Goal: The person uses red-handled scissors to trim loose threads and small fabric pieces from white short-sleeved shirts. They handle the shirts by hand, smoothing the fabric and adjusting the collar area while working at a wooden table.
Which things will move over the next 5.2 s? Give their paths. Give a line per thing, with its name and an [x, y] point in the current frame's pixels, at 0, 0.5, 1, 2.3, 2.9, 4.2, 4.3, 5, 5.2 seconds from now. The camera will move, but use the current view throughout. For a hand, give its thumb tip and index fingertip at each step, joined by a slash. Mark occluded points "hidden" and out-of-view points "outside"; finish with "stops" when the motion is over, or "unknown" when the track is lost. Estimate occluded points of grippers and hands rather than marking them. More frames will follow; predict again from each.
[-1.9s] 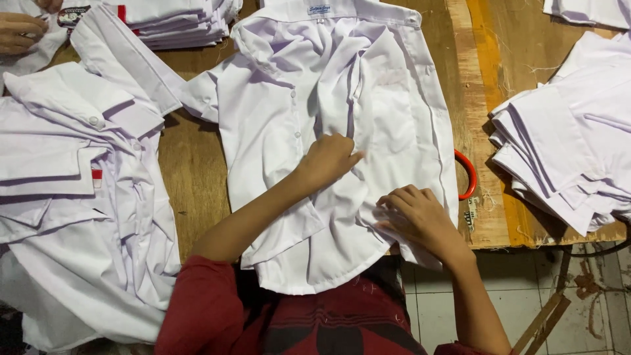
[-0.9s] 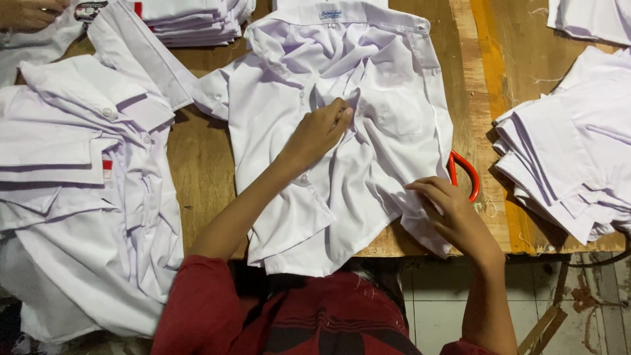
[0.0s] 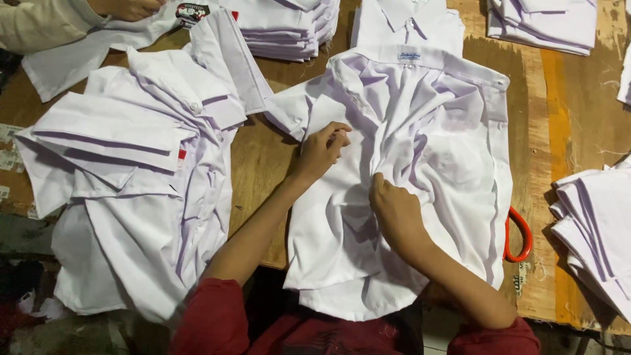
left hand: [345, 134]/[350, 133] [341, 127]/[340, 129] [311, 114]/[318, 108] [302, 120]/[297, 103] [297, 109]/[294, 91] [419, 120]/[412, 116] [416, 126]/[408, 115] [410, 123]/[397, 116] [408, 124]/[398, 114]
right hand: [384, 205]/[381, 193] [380, 242]/[358, 233] [313, 250]/[313, 255] [329, 165]/[327, 165] [270, 226]/[269, 226] [403, 229]/[402, 217] [402, 230]/[401, 222] [379, 172]/[390, 160] [380, 169]/[385, 167]

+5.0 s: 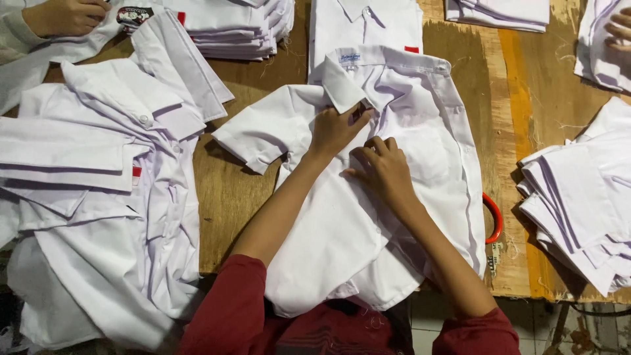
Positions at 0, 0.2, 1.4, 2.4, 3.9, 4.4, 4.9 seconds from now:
left hand: [374, 115]/[360, 109] [372, 116]/[362, 106] [374, 123]/[384, 109] [355, 89]/[358, 89] [333, 89]/[330, 93] [391, 137]/[394, 128] [280, 117]/[282, 111]
right hand: [347, 168]/[356, 155] [349, 165]/[353, 161] [436, 127]/[439, 124] [363, 169]/[359, 174] [353, 213]/[386, 207] [371, 208]/[400, 231] [385, 136]/[379, 153]

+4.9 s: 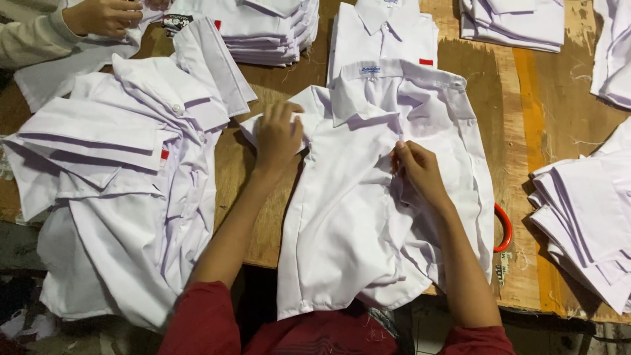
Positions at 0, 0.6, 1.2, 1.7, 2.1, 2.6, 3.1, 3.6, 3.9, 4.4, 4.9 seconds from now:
white short-sleeved shirt: [385, 189] [372, 180] [378, 175] [375, 173] [382, 177] [383, 182] stops
left hand: [299, 120]/[301, 114] [280, 124]/[268, 111] [295, 146]/[282, 135] [294, 168]/[284, 157] [297, 198]/[298, 183] [284, 194]/[287, 184] [288, 201]/[293, 191] [311, 141]/[311, 141] [323, 135]/[320, 133] [263, 106]/[260, 90] [267, 125]/[272, 102]
right hand: [397, 142]/[390, 158] [313, 134]/[304, 124] [324, 117]/[337, 84] [332, 115]/[331, 113] [347, 83]/[345, 84] [344, 110]/[344, 114] [321, 112]/[322, 116] [338, 139]/[335, 140] [335, 128]/[340, 134] [337, 95]/[333, 99] [317, 120]/[304, 89]

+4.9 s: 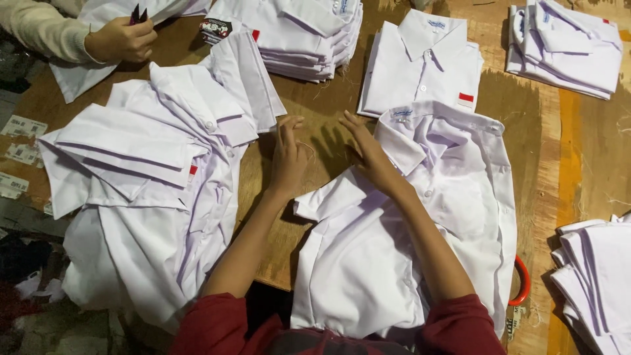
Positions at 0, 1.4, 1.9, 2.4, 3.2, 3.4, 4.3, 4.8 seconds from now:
white short-sleeved shirt: [404, 225] [408, 223] [402, 220] [398, 223] [404, 225] [402, 226] [405, 231] [377, 248]
left hand: [296, 147]/[304, 126] [335, 172]/[340, 145] [319, 170]/[329, 154] [302, 146]/[297, 139] [316, 139]/[322, 118] [360, 170]/[364, 144] [388, 161]/[383, 162] [428, 192]/[444, 170]
right hand: [348, 150]/[339, 120] [362, 159]/[358, 155] [364, 129]/[360, 124] [330, 170]/[333, 164] [323, 219]/[321, 212] [369, 213]/[370, 192] [491, 158]/[483, 164] [452, 236]/[443, 217]

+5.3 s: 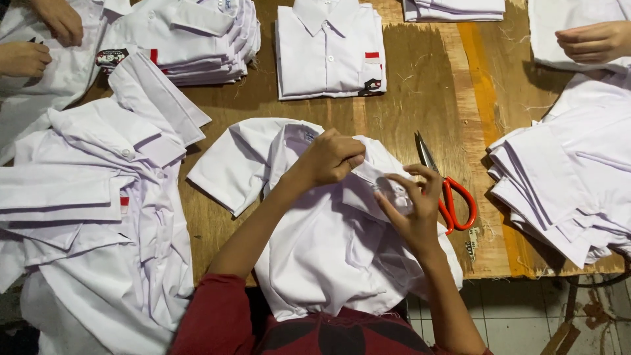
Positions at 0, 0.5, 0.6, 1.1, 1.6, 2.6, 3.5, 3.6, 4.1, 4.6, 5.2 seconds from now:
white short-sleeved shirt: [335, 222] [335, 221] [334, 222] [331, 220] [332, 223] [334, 224] [347, 227] [345, 228] [347, 230] [341, 230] [337, 225]
left hand: [366, 159]/[353, 163] [366, 160]/[354, 168] [365, 159]/[353, 167] [365, 155]/[363, 157] [368, 156]/[367, 158] [382, 169]/[385, 163] [380, 164]/[378, 165] stops
right hand: [377, 193]/[389, 173] [379, 184]/[382, 181] [381, 179]/[385, 177] [412, 181]/[416, 169] [381, 183]/[384, 181] [387, 166]/[389, 163] [432, 200]/[455, 190] [439, 189]/[446, 186] [422, 163]/[427, 168] [423, 170]/[438, 156] [435, 155]/[435, 154]

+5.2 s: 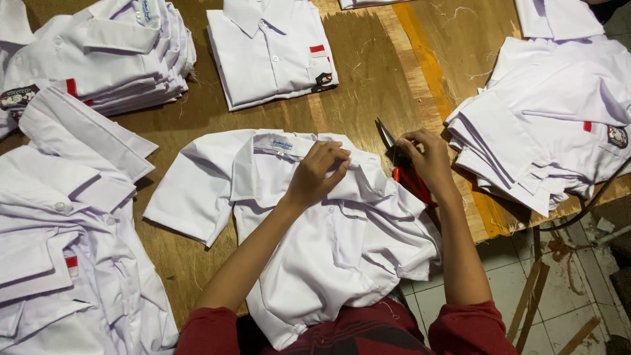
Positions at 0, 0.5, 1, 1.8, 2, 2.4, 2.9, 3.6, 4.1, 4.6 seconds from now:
red-handled scissors: [401, 166] [404, 165] [421, 170] [430, 162] [427, 161] [417, 157] [409, 154] [438, 167] [429, 166] [426, 162]
left hand: [349, 161]/[346, 161] [348, 156]/[344, 157] [349, 153]/[345, 155] [346, 154]/[343, 154] [347, 154]/[343, 154] [347, 152]/[344, 153] [349, 151]/[345, 151] [348, 151]/[348, 156] [366, 119]/[354, 121] [331, 123]/[343, 123]
right hand: [400, 140]/[400, 139] [413, 197]/[425, 176] [416, 184]/[435, 175] [441, 181]/[451, 155] [438, 180]/[443, 154] [427, 174]/[432, 150] [419, 171]/[422, 146] [436, 183]/[457, 175] [425, 185]/[445, 172] [415, 174]/[403, 161]

